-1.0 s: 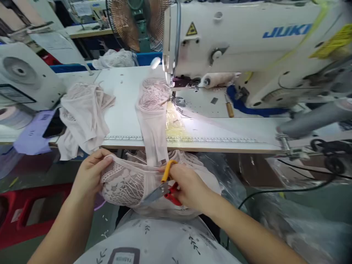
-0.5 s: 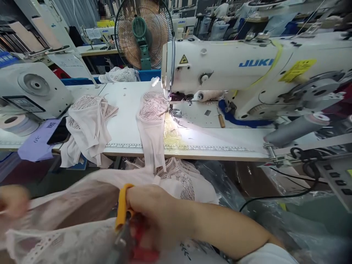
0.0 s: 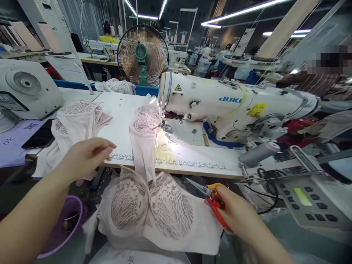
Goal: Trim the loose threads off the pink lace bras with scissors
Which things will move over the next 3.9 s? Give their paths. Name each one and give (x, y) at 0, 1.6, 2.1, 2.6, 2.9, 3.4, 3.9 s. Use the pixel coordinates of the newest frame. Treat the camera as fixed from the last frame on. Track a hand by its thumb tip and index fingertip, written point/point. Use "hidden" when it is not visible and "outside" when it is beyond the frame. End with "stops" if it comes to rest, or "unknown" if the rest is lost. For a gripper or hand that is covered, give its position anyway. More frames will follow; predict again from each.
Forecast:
red and orange scissors: (211, 197) (164, 166) (136, 187) (156, 168) (146, 168) (146, 160) (144, 160)
pink lace bra: (145, 133) (122, 170) (121, 172) (134, 192) (143, 193) (149, 191) (149, 191)
right hand: (209, 200)/(218, 204) (156, 169)/(163, 169) (142, 196)/(145, 188) (163, 175)/(165, 170) (154, 175)/(157, 168) (149, 170)/(156, 164) (147, 171)/(154, 165)

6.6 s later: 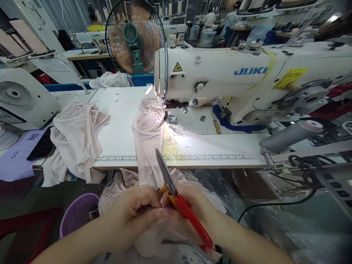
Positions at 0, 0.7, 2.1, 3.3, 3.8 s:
red and orange scissors: (175, 197) hidden (187, 198) (208, 178) (193, 162)
pink lace bra: (154, 238) (165, 207) (152, 208) (163, 220) (162, 218)
left hand: (163, 209)/(154, 222) (139, 192)/(142, 195) (120, 187)/(115, 206) (161, 177)/(166, 160) (168, 179)/(167, 168)

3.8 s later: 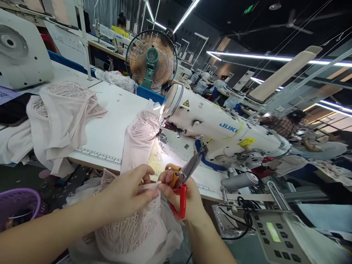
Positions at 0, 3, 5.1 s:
red and orange scissors: (181, 180) hidden (212, 252)
pink lace bra: (140, 227) (133, 217) (104, 263)
left hand: (155, 189)/(155, 180) (148, 179)/(142, 188) (66, 187)/(55, 184)

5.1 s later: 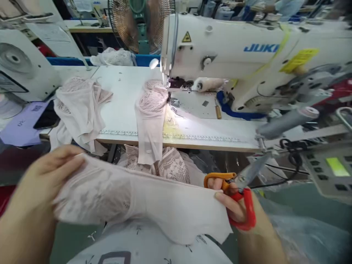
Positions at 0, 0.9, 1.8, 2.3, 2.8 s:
red and orange scissors: (238, 188) (213, 162) stops
pink lace bra: (137, 198) (162, 165) (166, 168) (172, 167) (178, 166)
left hand: (95, 156)/(88, 156) (144, 150)/(148, 144) (144, 157)/(147, 161) unknown
right hand: (215, 192)/(216, 194) (200, 160)/(202, 162) (199, 161)/(202, 164) unknown

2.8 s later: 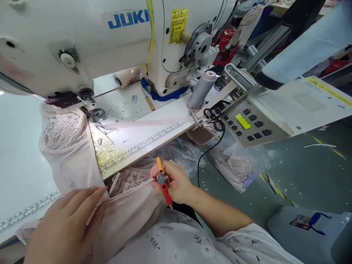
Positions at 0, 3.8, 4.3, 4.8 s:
red and orange scissors: (163, 180) (109, 198) (77, 260) (97, 192)
pink lace bra: (69, 147) (69, 236) outside outside
right hand: (153, 183)/(155, 179) (99, 211)/(108, 206) outside/(84, 258) (104, 199)/(105, 194)

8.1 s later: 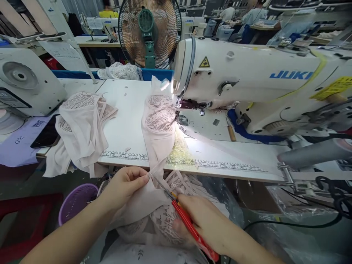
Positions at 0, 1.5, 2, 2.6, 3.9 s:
red and orange scissors: (179, 208) (181, 201) (177, 188) (175, 185) (253, 199)
pink lace bra: (144, 208) (149, 211) (160, 217) (159, 215) (172, 216)
left hand: (152, 176)/(151, 185) (154, 177)/(156, 185) (152, 186)/(154, 167) (153, 187)/(156, 192) (153, 199)/(154, 204)
right hand: (173, 224)/(188, 220) (171, 206)/(185, 209) (165, 196)/(168, 187) (166, 195)/(166, 184) (226, 192)/(231, 186)

